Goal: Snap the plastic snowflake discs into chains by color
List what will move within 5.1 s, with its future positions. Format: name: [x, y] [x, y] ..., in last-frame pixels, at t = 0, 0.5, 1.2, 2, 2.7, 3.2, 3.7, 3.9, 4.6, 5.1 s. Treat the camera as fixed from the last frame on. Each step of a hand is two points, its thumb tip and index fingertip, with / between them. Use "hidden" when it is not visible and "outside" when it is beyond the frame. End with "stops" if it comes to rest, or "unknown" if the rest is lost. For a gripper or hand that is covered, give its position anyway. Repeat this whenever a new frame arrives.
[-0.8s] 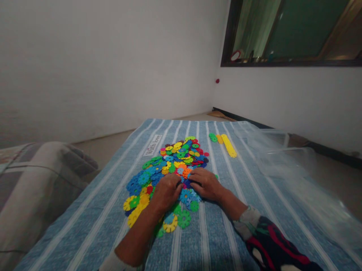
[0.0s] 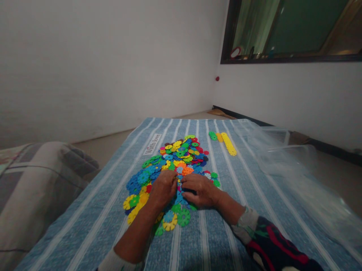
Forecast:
small yellow snowflake disc: hidden hidden hidden [177, 184] [176, 182] [181, 178] [187, 176] [194, 169] [200, 163] [236, 150]
left hand: [175, 178]/[177, 181] [175, 180]/[177, 183] [176, 180]/[176, 184] [173, 185]/[177, 182] [176, 182]/[174, 185] [179, 179]/[177, 182] [183, 179]/[184, 178] [186, 181]/[186, 170] [188, 186]/[187, 182] [186, 183]/[185, 183]
right hand: [183, 194]/[182, 195] [186, 184]/[188, 182] [188, 179]/[194, 179] [189, 178]/[195, 179] [189, 179]/[195, 179] [187, 182]/[189, 179] [192, 175]/[190, 177] [198, 168]/[195, 170] [204, 163]/[203, 165] [240, 150]/[237, 149]

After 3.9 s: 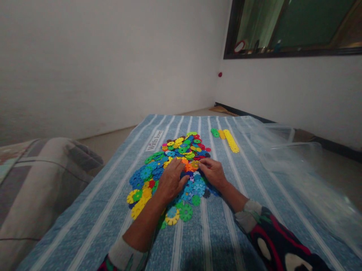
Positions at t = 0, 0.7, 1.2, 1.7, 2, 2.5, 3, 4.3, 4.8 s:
small yellow snowflake disc: [195, 165] [202, 160] [238, 147] [235, 148] stops
left hand: [187, 177]/[187, 167] [189, 182]/[189, 178] [188, 179]/[186, 178] [187, 179]/[186, 178] [187, 179]/[186, 178] [187, 180]/[186, 179] [188, 182]/[186, 180] [190, 183]/[188, 184] [194, 181]/[191, 171]
right hand: [199, 164]/[197, 166] [206, 160]/[204, 161] [242, 147]/[239, 146] [239, 148]/[236, 147] [240, 149]/[238, 146] [236, 152]/[237, 150] [236, 152]/[237, 149] [229, 153]/[227, 152] [228, 153]/[226, 153]

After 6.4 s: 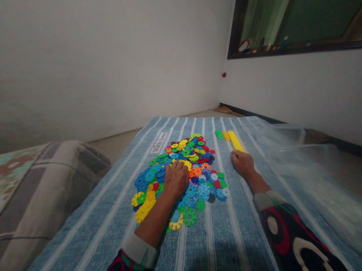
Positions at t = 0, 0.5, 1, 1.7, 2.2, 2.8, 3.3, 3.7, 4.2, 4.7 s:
small yellow snowflake disc: hidden hidden [184, 168] [197, 170] [242, 150] [241, 153] stops
right hand: [233, 155]/[231, 154] [233, 155]/[231, 155] [233, 154]/[230, 154] [202, 168]/[200, 172] [248, 152]/[244, 153] [247, 152]/[244, 150] [241, 154]/[242, 151] [241, 154]/[242, 152] [236, 153]/[234, 153] [224, 157]/[224, 157]

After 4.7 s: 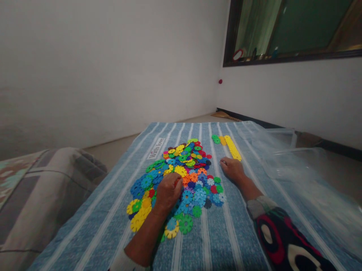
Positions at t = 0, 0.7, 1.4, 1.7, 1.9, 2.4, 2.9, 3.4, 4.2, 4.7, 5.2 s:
small orange-yellow snowflake disc: hidden hidden hidden hidden hidden hidden [200, 156] [202, 167] [204, 167] [223, 141] [222, 142]
left hand: [180, 179]/[182, 181] [192, 158]/[193, 160] [193, 158]/[192, 161] [197, 153]/[198, 158] [199, 154]/[199, 159] [198, 156]/[199, 156] [199, 158]/[199, 160] [201, 169]/[199, 171] [195, 174]/[195, 174] [191, 173]/[192, 175] [191, 174]/[193, 177]
right hand: [221, 162]/[221, 162] [220, 162]/[219, 163] [220, 161]/[218, 163] [220, 161]/[218, 162] [220, 161]/[218, 162] [220, 161]/[218, 162] [218, 161]/[216, 162] [204, 168]/[201, 169] [207, 167]/[206, 170] [226, 143]/[225, 143] [224, 143]/[225, 142]

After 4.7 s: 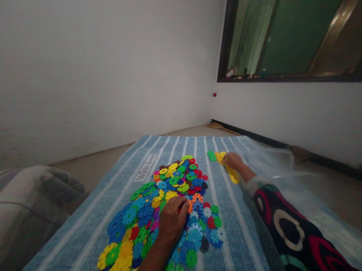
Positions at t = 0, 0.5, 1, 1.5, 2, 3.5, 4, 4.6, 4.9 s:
left hand: [187, 202]/[188, 205] [187, 203]/[189, 207] [187, 205]/[190, 208] [188, 205]/[191, 207] [160, 208]/[164, 212] [167, 219]/[168, 223] [165, 217]/[167, 222] [164, 213]/[166, 221] [165, 212]/[166, 222]
right hand: [224, 161]/[223, 161] [222, 161]/[223, 160] [224, 162]/[224, 162] [210, 175]/[210, 177] [209, 197]/[207, 200] [212, 197]/[210, 199] stops

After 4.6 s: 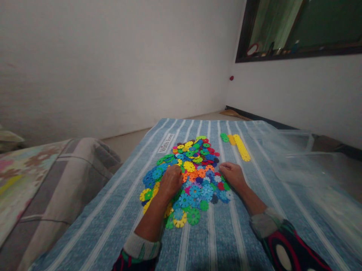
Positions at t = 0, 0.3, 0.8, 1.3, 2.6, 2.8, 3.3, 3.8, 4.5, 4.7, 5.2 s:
left hand: [180, 174]/[182, 180] [181, 174]/[182, 181] [184, 179]/[183, 179] [185, 175]/[185, 178] [185, 174]/[187, 176] [184, 174]/[186, 175] [183, 173]/[186, 175] [184, 173]/[186, 175] [182, 151]/[182, 149] [184, 151]/[183, 149] [186, 149]/[182, 149]

